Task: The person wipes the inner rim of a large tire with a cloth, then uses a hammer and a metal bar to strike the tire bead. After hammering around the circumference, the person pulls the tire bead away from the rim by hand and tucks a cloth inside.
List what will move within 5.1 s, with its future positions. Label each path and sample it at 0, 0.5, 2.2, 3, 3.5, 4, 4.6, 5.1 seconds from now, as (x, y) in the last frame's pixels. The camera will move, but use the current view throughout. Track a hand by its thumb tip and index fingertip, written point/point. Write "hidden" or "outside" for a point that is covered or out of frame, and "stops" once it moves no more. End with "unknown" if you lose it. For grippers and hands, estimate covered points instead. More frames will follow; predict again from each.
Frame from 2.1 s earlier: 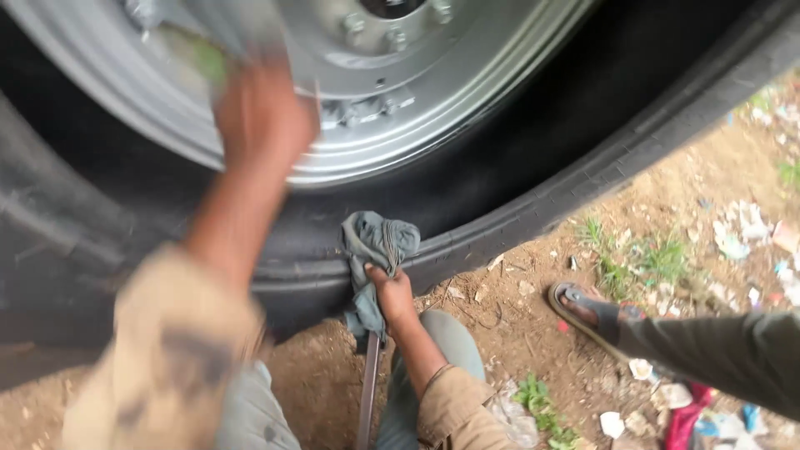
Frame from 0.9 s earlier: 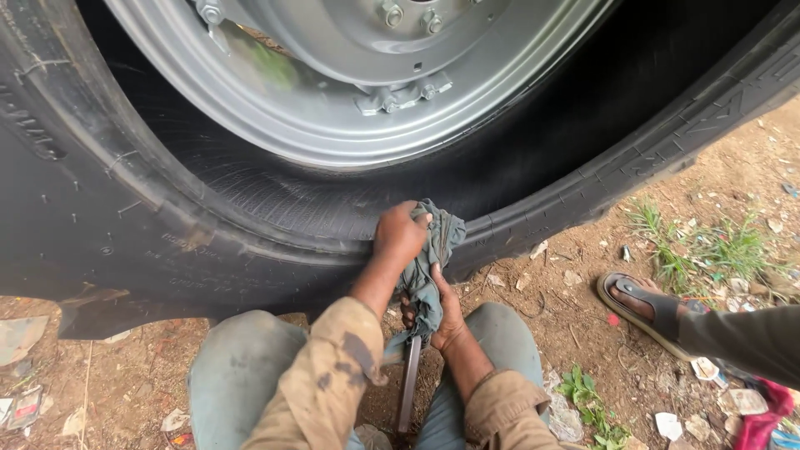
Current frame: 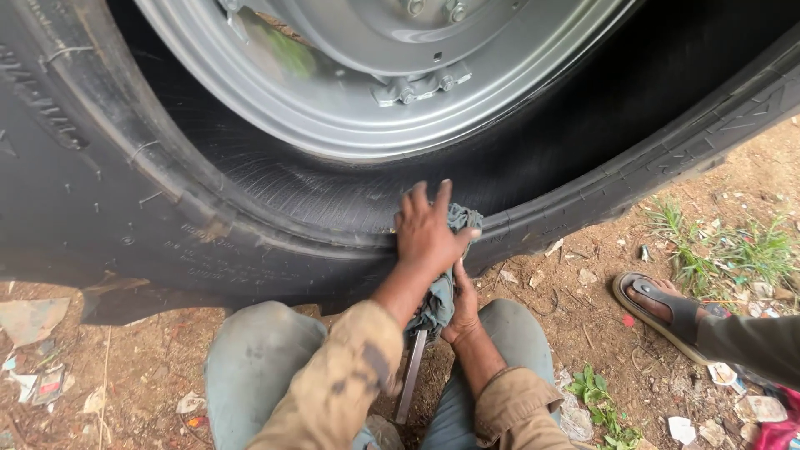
metal sledgehammer: (425, 310) (443, 308) (465, 242) (402, 207) (404, 204) (447, 164) (419, 192) (480, 144)
gray-green cloth rag: (441, 278) (446, 268) hidden (357, 319) (343, 286) stops
left hand: (478, 239)/(449, 187) (477, 245)/(446, 208) unknown
right hand: (458, 261)/(425, 257) (468, 281)/(429, 285) (483, 315)/(488, 335) (412, 235)/(402, 261) (410, 233)/(406, 259) (433, 227)/(421, 248) (425, 233)/(420, 253) (448, 219)/(434, 240)

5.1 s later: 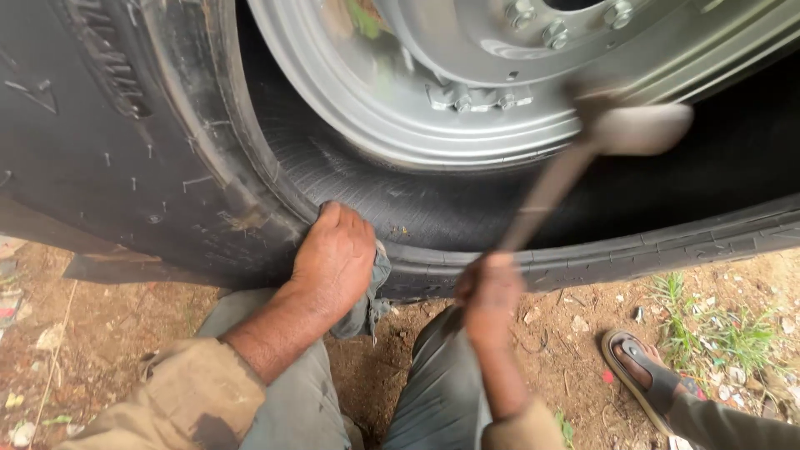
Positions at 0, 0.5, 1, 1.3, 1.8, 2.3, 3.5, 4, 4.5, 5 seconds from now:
metal sledgehammer: (550, 194) (574, 190) (554, 190) (451, 225) (461, 224) (543, 200) (494, 208) (577, 186) (554, 193) (507, 216)
right hand: (493, 262)/(470, 278) (511, 270)/(485, 284) (507, 269)/(478, 287) (455, 260)/(443, 286) (459, 267)/(448, 289) (496, 265)/(474, 280) (475, 267)/(459, 287) (511, 269)/(486, 284) (519, 273)/(491, 294) (504, 268)/(482, 294)

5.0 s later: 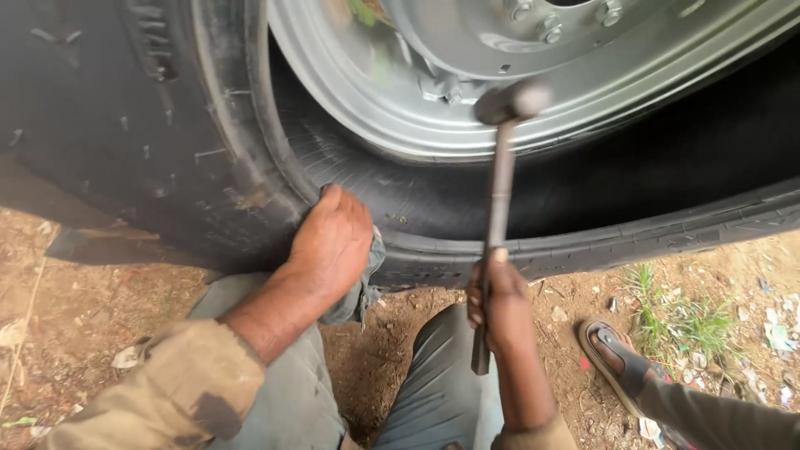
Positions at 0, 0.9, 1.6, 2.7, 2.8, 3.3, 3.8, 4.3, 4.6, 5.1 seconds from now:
metal sledgehammer: (500, 200) (471, 204) (454, 222) (468, 213) (456, 221) (500, 204) (587, 170) (558, 175) (464, 214) (491, 207)
gray-green cloth rag: (362, 285) (363, 286) (372, 294) stops
left hand: (355, 231)/(341, 218) (353, 237)/(343, 219) (386, 243)/(380, 237) (381, 246)/(372, 242) (383, 245)/(377, 240) (383, 247)/(379, 242) (385, 245)/(380, 240) (383, 246)/(378, 241) (386, 241)/(381, 234) (383, 247)/(374, 238)
right hand: (497, 251)/(475, 277) (463, 245)/(449, 268) (454, 252)/(443, 277) (463, 255)/(449, 277) (456, 254)/(444, 279) (484, 251)/(463, 274) (529, 253)/(500, 263) (517, 253)/(492, 272) (458, 252)/(449, 276) (482, 251)/(467, 271)

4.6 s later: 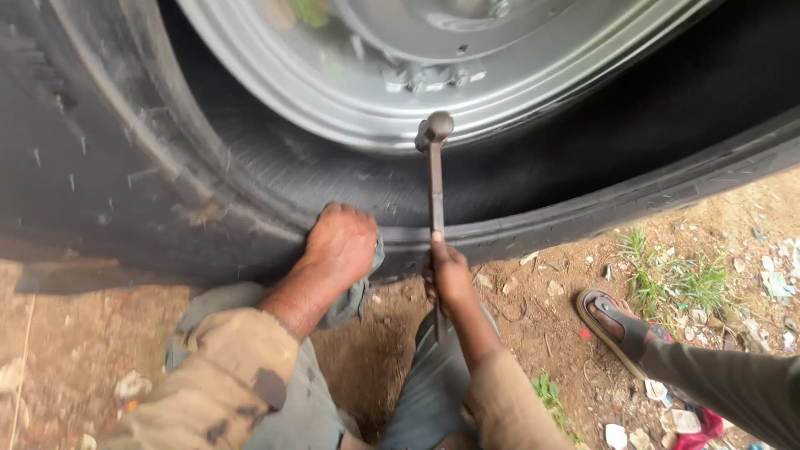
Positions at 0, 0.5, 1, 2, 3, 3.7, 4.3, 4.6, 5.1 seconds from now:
metal sledgehammer: (436, 206) (461, 197) (518, 175) (464, 212) (409, 288) (400, 268) (393, 275) (398, 274) (420, 278)
gray-green cloth rag: (354, 294) (355, 300) (353, 301) (346, 303) (319, 311) (306, 322) (311, 334) (314, 327) (327, 312)
large black tractor tire: (400, 231) (400, 231) (400, 231) (400, 231) (366, 252) (355, 249) (325, 243) (332, 243) (373, 252)
left hand: (363, 242)/(357, 236) (360, 248)/(351, 240) (360, 248)/(351, 243) (367, 250)/(349, 245) (344, 257)/(332, 255) (346, 249)/(315, 244) (345, 243)/(311, 231) (351, 248)/(316, 242) (355, 228)/(331, 239)
right hand: (435, 244)/(429, 269) (456, 240)/(445, 262) (478, 243)/(459, 260) (459, 251)/(443, 278) (391, 304)/(396, 326) (381, 292)/(386, 312) (365, 297)/(374, 308) (374, 312)/(376, 310) (404, 314)/(401, 309)

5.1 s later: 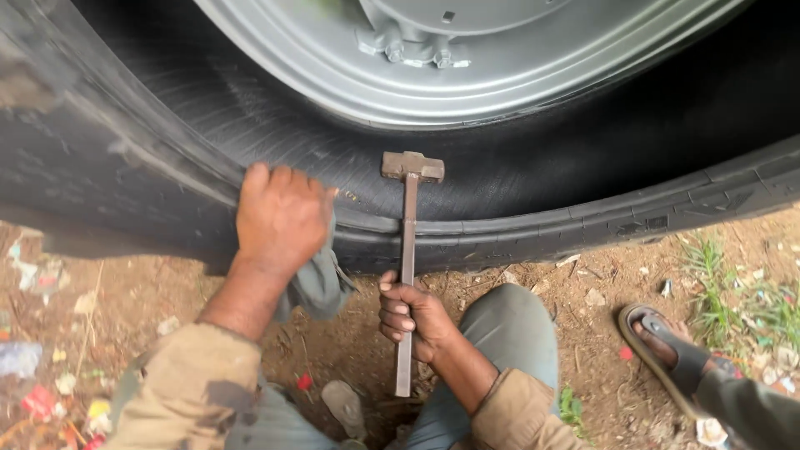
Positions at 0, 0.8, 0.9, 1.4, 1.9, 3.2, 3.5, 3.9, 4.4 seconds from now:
metal sledgehammer: (409, 254) (425, 251) (444, 237) (416, 193) (427, 200) (412, 201) (468, 170) (424, 197) (546, 171)
gray-green cloth rag: (319, 278) (331, 286) (328, 275) (320, 284) (293, 276) (318, 282) stops
large black tractor tire: (369, 222) (391, 225) (379, 216) (339, 219) (364, 206) stops
left hand: (334, 193)/(309, 202) (340, 180)/(321, 194) (337, 178)/(319, 191) (336, 189)/(321, 197) (397, 238)/(373, 244) (438, 268)/(439, 269) (460, 266)/(454, 266) (447, 257)/(435, 275) (471, 257)/(457, 256)
right hand: (387, 288)/(386, 283) (414, 299)/(417, 301) (429, 292)/(431, 287) (405, 244)/(405, 241) (420, 250)/(422, 251) (421, 288)/(416, 301) (441, 285)/(436, 278) (427, 294)/(420, 305) (449, 304)/(437, 300)

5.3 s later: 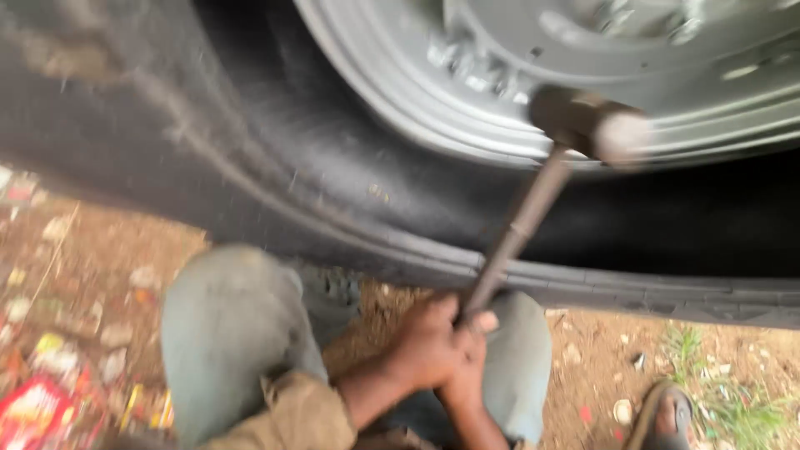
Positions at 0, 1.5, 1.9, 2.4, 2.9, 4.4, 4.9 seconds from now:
metal sledgehammer: (530, 215) (450, 220) (606, 248) (614, 242) (602, 218) (485, 235) (466, 228)
left hand: (492, 322)/(479, 312) (453, 291)/(443, 311) (499, 330)/(487, 316) (510, 334)/(494, 322) (515, 325)/(497, 318) (470, 299)/(462, 311) (468, 300)/(462, 321)
right hand: (450, 329)/(440, 323) (422, 316)/(415, 321) (461, 329)/(452, 317) (477, 327)/(461, 312) (471, 322)/(463, 312) (442, 323)/(434, 325) (436, 320)/(430, 332)

